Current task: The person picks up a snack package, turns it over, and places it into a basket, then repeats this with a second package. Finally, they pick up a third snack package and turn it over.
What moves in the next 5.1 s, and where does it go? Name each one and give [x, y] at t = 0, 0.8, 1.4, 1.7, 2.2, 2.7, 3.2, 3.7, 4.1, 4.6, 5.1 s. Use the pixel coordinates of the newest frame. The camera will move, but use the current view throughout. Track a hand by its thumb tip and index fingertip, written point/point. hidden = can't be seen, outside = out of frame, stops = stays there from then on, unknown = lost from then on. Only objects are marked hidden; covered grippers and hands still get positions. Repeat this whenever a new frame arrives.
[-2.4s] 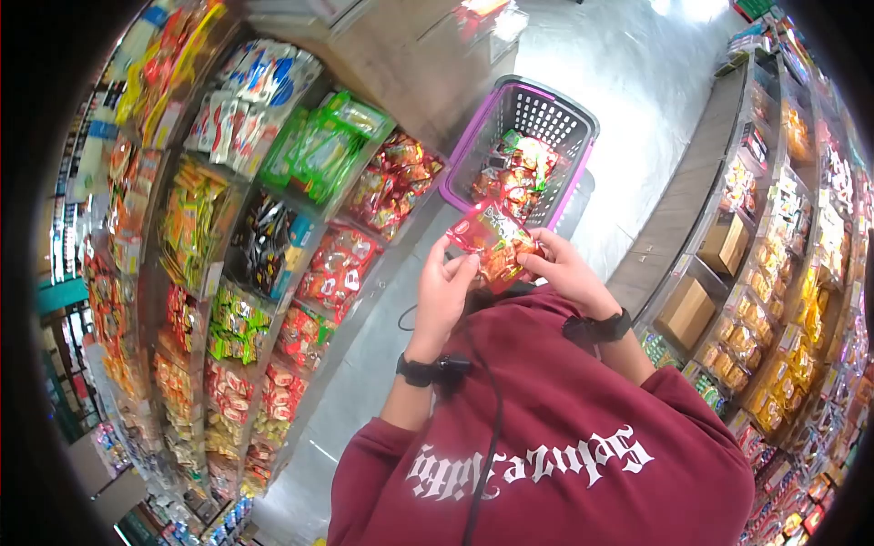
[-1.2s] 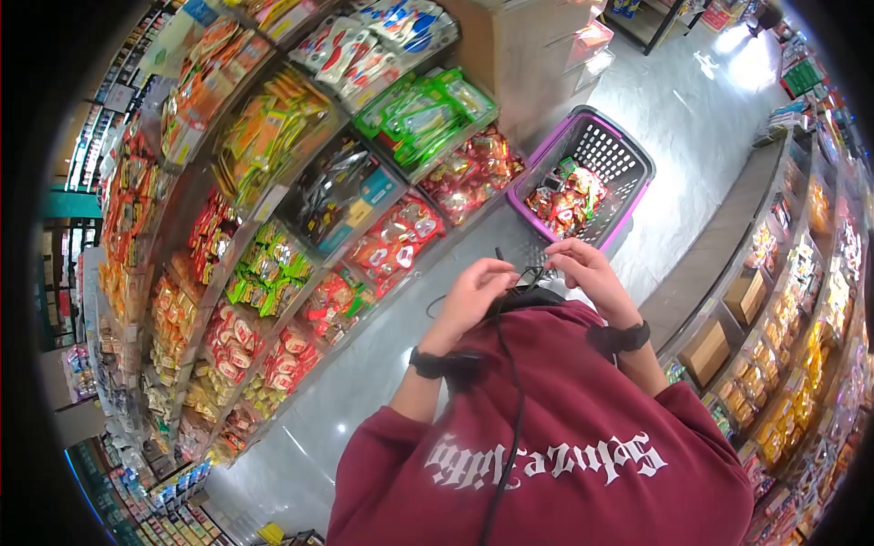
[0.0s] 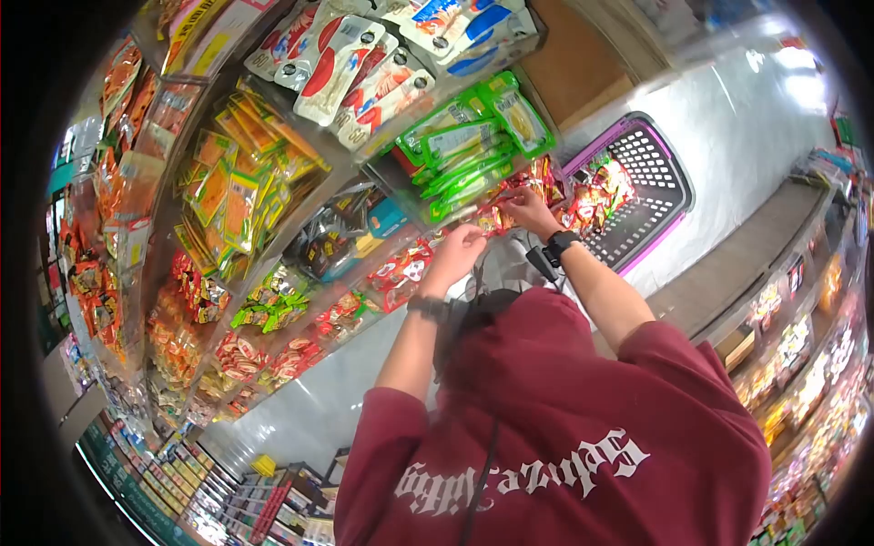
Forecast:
red snack package with yellow label: hidden hidden hidden [482, 227] [479, 248] [452, 421] [500, 468] [619, 452] [629, 453] [575, 470] [503, 476]
left hand: [483, 239]/[479, 232] [480, 212]/[473, 202] [479, 220]/[479, 215] [469, 224]/[467, 223] [457, 272]/[449, 266] [434, 425]/[432, 425] [480, 469]/[485, 469] [610, 450]/[599, 453] [621, 450]/[610, 455] [564, 470]/[557, 464] [486, 475]/[483, 469]
right hand: [501, 205]/[505, 196] [494, 207]/[494, 206] [489, 200]/[494, 202] [487, 220]/[492, 222] [492, 268]/[480, 244] [468, 410]/[450, 412] [504, 454]/[501, 452] [621, 437]/[618, 433] [630, 444]/[628, 443] [573, 457]/[572, 454] [500, 463]/[502, 459]

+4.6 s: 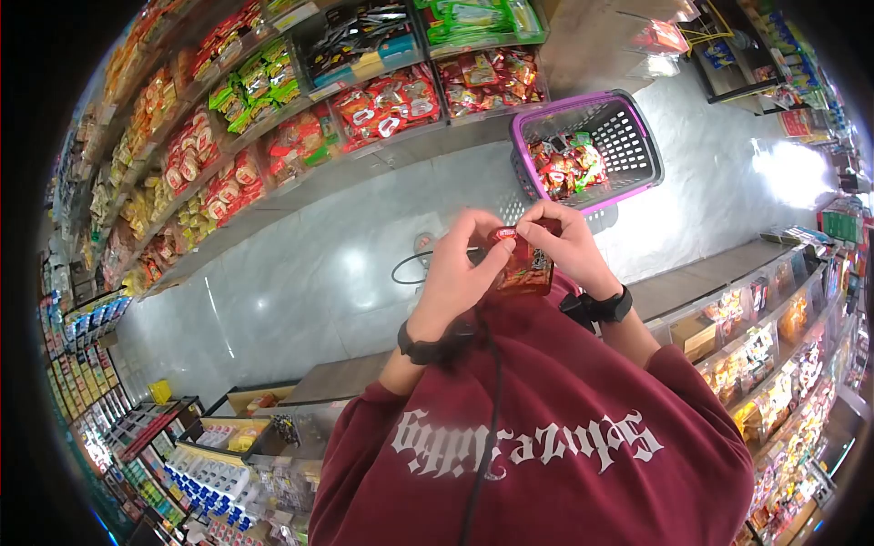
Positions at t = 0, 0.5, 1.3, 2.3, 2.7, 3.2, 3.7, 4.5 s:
red snack package with yellow label: [523, 262] [412, 232] [447, 101] [372, 163] [377, 180] [562, 217] [622, 235] [477, 209]
left hand: [508, 242]/[498, 229] [390, 211]/[388, 212] [420, 82]/[416, 89] [356, 169]/[358, 168] [355, 185]/[358, 183] [541, 224]/[529, 200] [627, 255]/[626, 253] [475, 196]/[489, 195]
right hand: [522, 229]/[520, 230] [415, 205]/[420, 206] [433, 74]/[435, 76] [369, 167]/[379, 150] [383, 210]/[393, 186] [563, 229]/[569, 218] [624, 290]/[636, 257] [502, 197]/[498, 192]

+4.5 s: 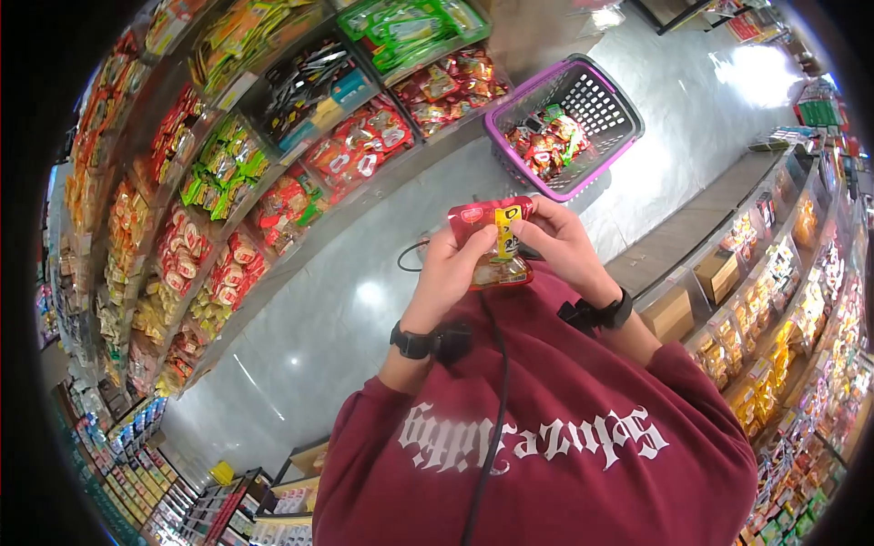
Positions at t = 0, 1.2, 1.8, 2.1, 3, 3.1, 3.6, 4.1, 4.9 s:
red snack package with yellow label: [493, 240] [420, 198] [517, 192] [487, 186] [402, 197] [407, 194] [529, 142] [636, 119] hidden
left hand: [488, 229]/[500, 221] [421, 219]/[414, 186] [523, 211]/[509, 187] [487, 211]/[475, 187] [397, 221]/[394, 196] [403, 219]/[400, 194] [522, 165]/[511, 149] [621, 150]/[608, 126] [591, 167]/[585, 164]
right hand: [514, 222]/[508, 217] [433, 219]/[432, 176] [533, 211]/[520, 173] [510, 202]/[501, 175] [417, 217]/[418, 190] [422, 212]/[422, 186] [546, 151]/[536, 139] [663, 136]/[644, 121] [601, 160]/[584, 160]

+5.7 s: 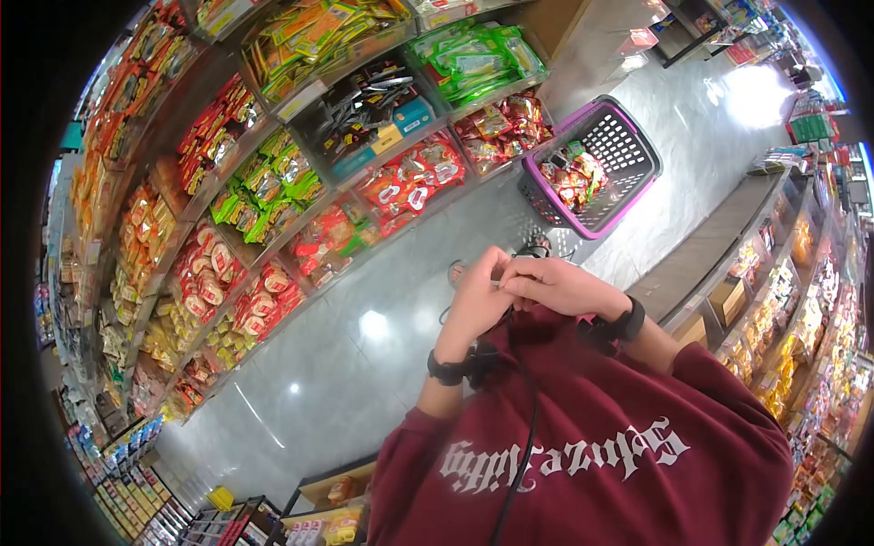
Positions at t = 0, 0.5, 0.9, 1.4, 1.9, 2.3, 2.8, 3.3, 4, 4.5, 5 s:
left hand: [522, 279]/[512, 272] [513, 296]/[502, 283] [543, 305]/[530, 285] [643, 308]/[649, 273] [640, 311]/[655, 284] [551, 317]/[565, 282] [470, 324]/[484, 290] [452, 289]/[470, 252] [492, 149]/[511, 121] [503, 116]/[511, 92] [495, 127]/[481, 111]
right hand: [510, 284]/[508, 293] [499, 303]/[505, 306] [524, 313]/[540, 318] [631, 339]/[629, 315] [623, 349]/[614, 323] [531, 361]/[530, 336] [455, 363]/[446, 344] [436, 325]/[428, 315] [438, 218]/[437, 208] [489, 148]/[489, 147] [491, 140]/[498, 139]

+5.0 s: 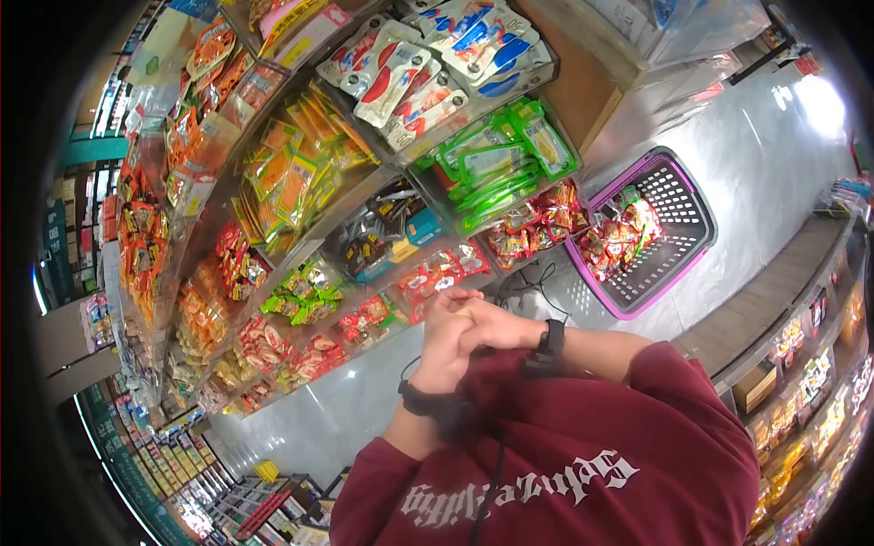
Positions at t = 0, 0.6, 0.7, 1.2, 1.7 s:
left hand: [473, 319]/[465, 292] [431, 314]/[420, 307] [431, 319]/[415, 311] [448, 367]/[434, 360] [462, 336]/[454, 325]
right hand: [460, 352]/[469, 345] [420, 331]/[418, 332] [416, 330]/[418, 337] [428, 395]/[437, 404] [456, 353]/[465, 358]

